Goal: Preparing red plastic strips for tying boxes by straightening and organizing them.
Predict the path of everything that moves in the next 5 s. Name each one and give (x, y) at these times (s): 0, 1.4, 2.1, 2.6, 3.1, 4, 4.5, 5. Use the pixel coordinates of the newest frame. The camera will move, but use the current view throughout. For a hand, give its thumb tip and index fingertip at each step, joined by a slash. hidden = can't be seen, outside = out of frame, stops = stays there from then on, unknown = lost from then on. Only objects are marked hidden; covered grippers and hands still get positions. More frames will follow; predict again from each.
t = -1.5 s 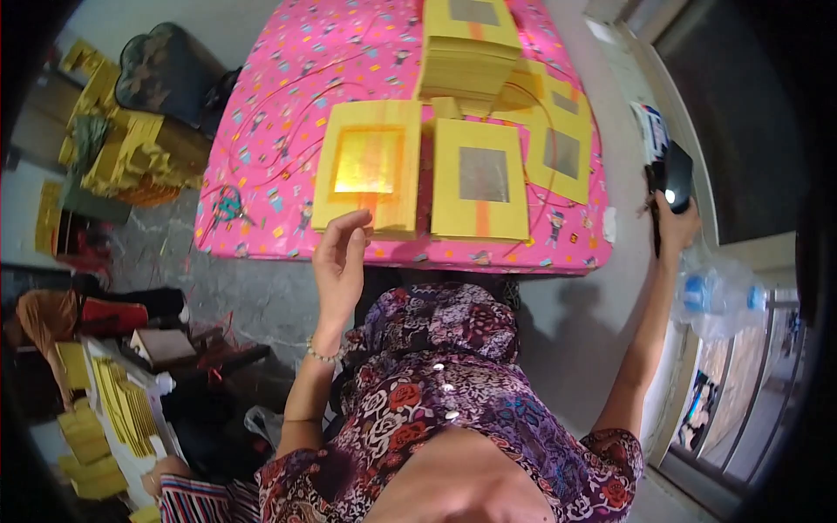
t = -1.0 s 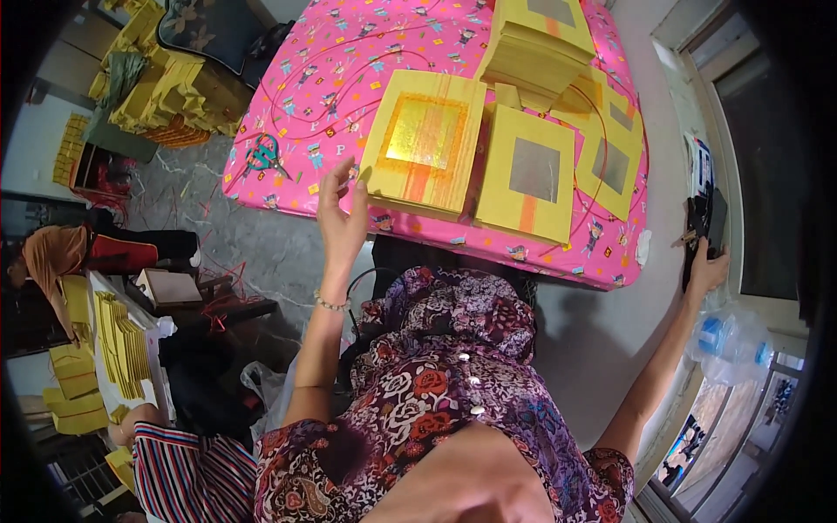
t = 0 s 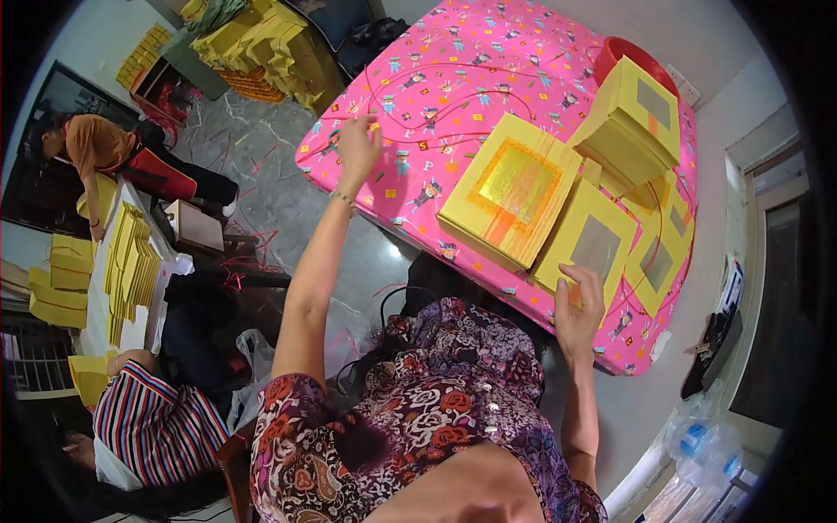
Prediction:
long red plastic strip: (412, 85) (563, 219) (590, 263) (552, 275) (504, 292) (418, 255) (363, 253) (296, 214)
left hand: (378, 128)/(370, 120) (505, 209)/(530, 202) (526, 299)/(546, 274) (367, 132)/(387, 126) (305, 136)/(315, 127) (284, 161)/(287, 163) (279, 148)/(281, 146) (291, 169)/(310, 167)
right hand: (566, 284)/(566, 271) (617, 237)/(593, 222) (618, 281)/(593, 262) (623, 341)/(610, 330) (616, 363)/(608, 361) (625, 367)/(616, 368) (612, 361)/(600, 373) (473, 192)/(484, 145)

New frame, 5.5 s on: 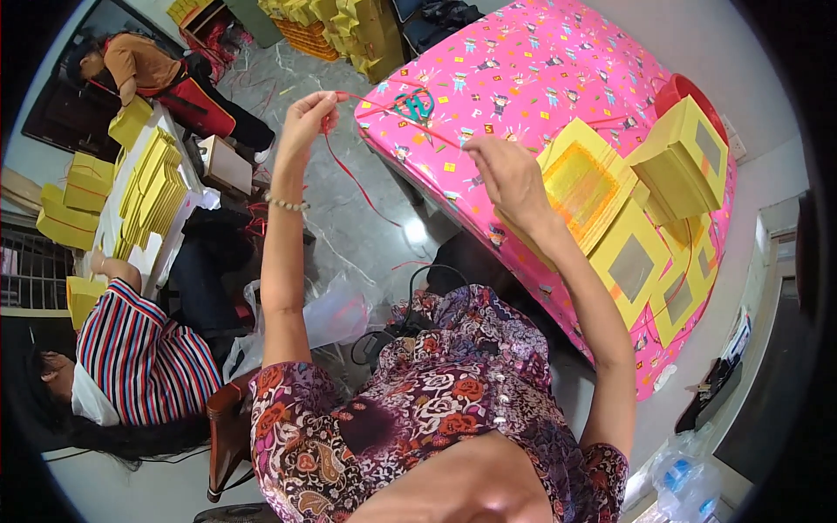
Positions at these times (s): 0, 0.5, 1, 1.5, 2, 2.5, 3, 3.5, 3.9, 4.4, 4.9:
long red plastic strip: (386, 111) (404, 157) (408, 169) (455, 170) (469, 198) (348, 227) (424, 206) (391, 166) (438, 189) (430, 156) (464, 202)
left hand: (336, 95)/(346, 100) (350, 117)/(349, 121) (349, 115)/(337, 111) (442, 167)/(443, 169) (415, 125)/(430, 125) (176, 168)/(190, 166) (421, 216)/(426, 207) (271, 184)/(273, 188) (436, 192)/(441, 163) (327, 176)/(332, 179) (467, 216)/(477, 176)
right hand: (477, 156)/(476, 146) (471, 205)/(471, 202) (470, 197)/(470, 191) (466, 180)/(468, 172) (433, 188)/(429, 177) (433, 258)/(444, 256) (425, 227)/(428, 217) (507, 166)/(508, 172) (445, 195)/(454, 191) (529, 163)/(533, 166) (470, 205)/(479, 200)

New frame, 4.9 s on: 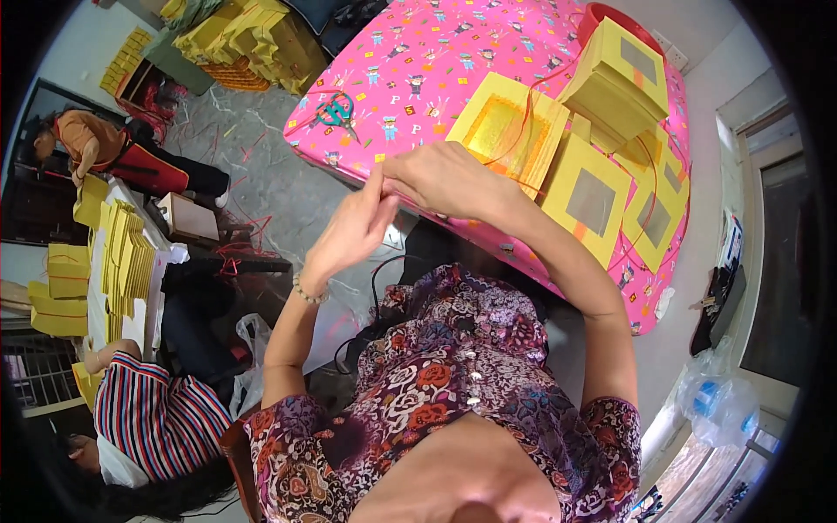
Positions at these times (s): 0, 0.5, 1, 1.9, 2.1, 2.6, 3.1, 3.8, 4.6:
long red plastic strip: (386, 187) (391, 152) (424, 148) (391, 125) (316, 178) (300, 209) (342, 204) (314, 167) (358, 188)
left hand: (394, 199)/(393, 158) (356, 203)/(357, 188) (410, 165)/(420, 150) (393, 114)/(411, 118) (216, 132)/(231, 142) (189, 237)/(195, 234) (323, 177)/(347, 165) (225, 211)/(238, 224) (334, 201)/(340, 204)
right hand: (390, 188)/(401, 181) (454, 148)/(464, 146) (448, 142)/(454, 139) (418, 126)/(400, 107) (369, 207)/(374, 200) (400, 168)/(417, 160) (356, 196)/(374, 185) (407, 139)/(424, 139) (394, 180)/(410, 172)

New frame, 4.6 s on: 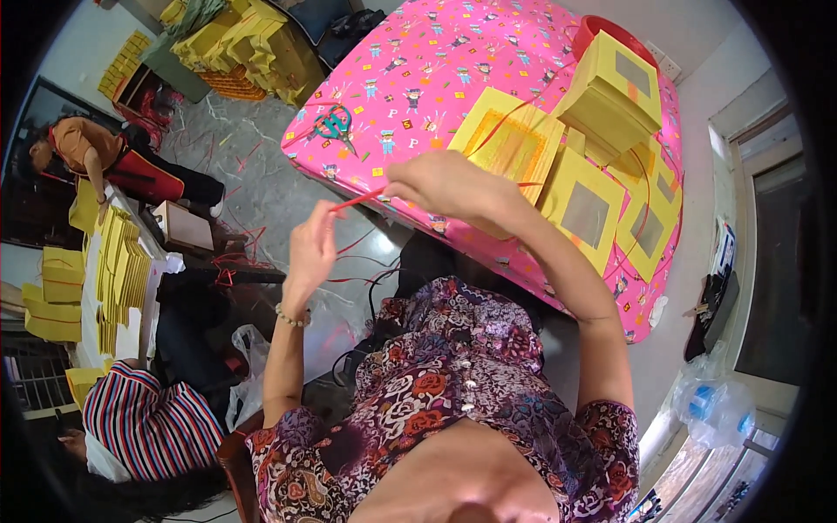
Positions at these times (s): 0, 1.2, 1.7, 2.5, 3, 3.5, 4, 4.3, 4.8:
long red plastic strip: (356, 201) (387, 182) (370, 161) (380, 159) (304, 213) (316, 213) (336, 194) (329, 150) (337, 170)
left hand: (332, 215)/(338, 217) (378, 203)/(377, 181) (362, 180)/(368, 182) (379, 169)/(394, 160) (193, 145)/(203, 166) (204, 209)/(193, 201) (321, 202)/(322, 195) (188, 218)/(205, 224) (308, 183)/(299, 152)
right hand: (392, 194)/(408, 187) (416, 174)/(426, 167) (382, 159)/(393, 155) (386, 165)/(384, 159) (340, 213)/(342, 219) (366, 178)/(382, 176) (351, 188)/(359, 182) (415, 109)/(424, 109) (376, 156)/(363, 144)

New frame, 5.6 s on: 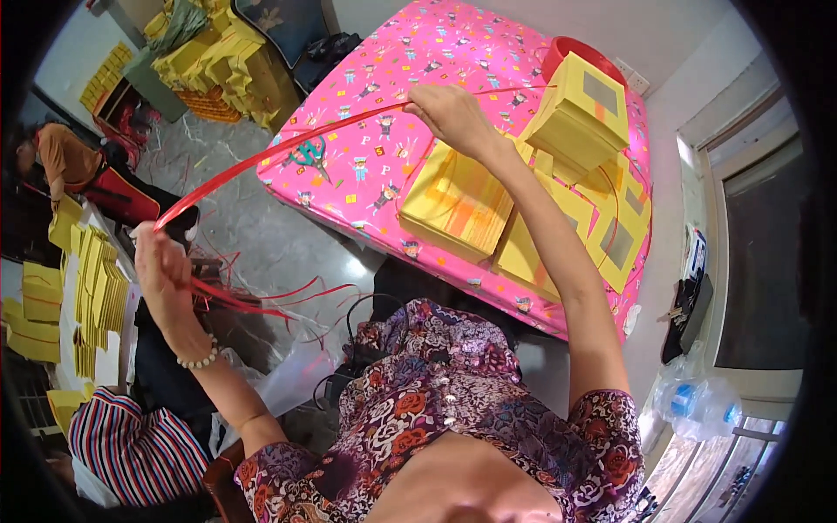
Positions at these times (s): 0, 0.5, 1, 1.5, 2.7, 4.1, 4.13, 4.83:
long red plastic strip: (275, 150) (306, 103) (309, 178) (326, 200) (295, 184) (344, 191) (331, 196) (250, 250)
left hand: (145, 231)/(158, 236) (194, 203)/(184, 183) (282, 201)/(290, 216) (302, 194)/(317, 176) (290, 188)/(302, 199) (331, 166)/(347, 182) (315, 158)/(328, 177) (228, 197)/(218, 170)
right hand: (409, 108)/(424, 103) (368, 94)/(364, 86) (359, 157)/(361, 150) (349, 174)/(347, 170) (342, 120)/(317, 114) (360, 155)/(330, 164) (359, 160)/(327, 170) (276, 238)/(288, 228)

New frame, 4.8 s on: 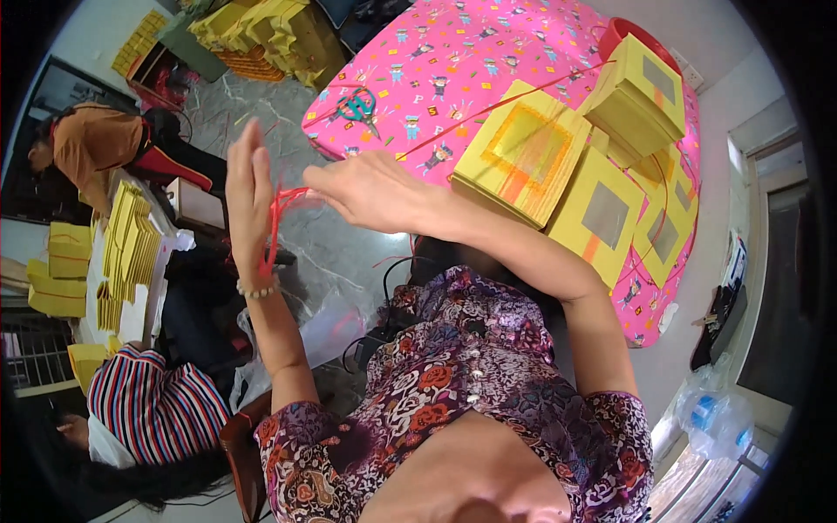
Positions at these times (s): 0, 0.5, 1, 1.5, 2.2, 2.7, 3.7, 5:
long red plastic strip: (288, 203) (303, 169) (297, 164) (339, 186) (326, 178) (316, 166) (372, 156) (379, 101)
left hand: (266, 149)/(257, 122) (276, 170)/(285, 180) (222, 188)/(211, 173) (332, 182)/(339, 165) (303, 173)/(296, 144) (275, 189)/(283, 193) (375, 162)/(374, 123) (355, 80)/(376, 82)
right hand: (316, 191)/(329, 181) (343, 174)/(355, 164) (358, 154)/(367, 147) (351, 180)/(352, 170) (351, 171)/(351, 161) (386, 150)/(393, 143) (391, 157)/(395, 150) (395, 110)/(402, 73)

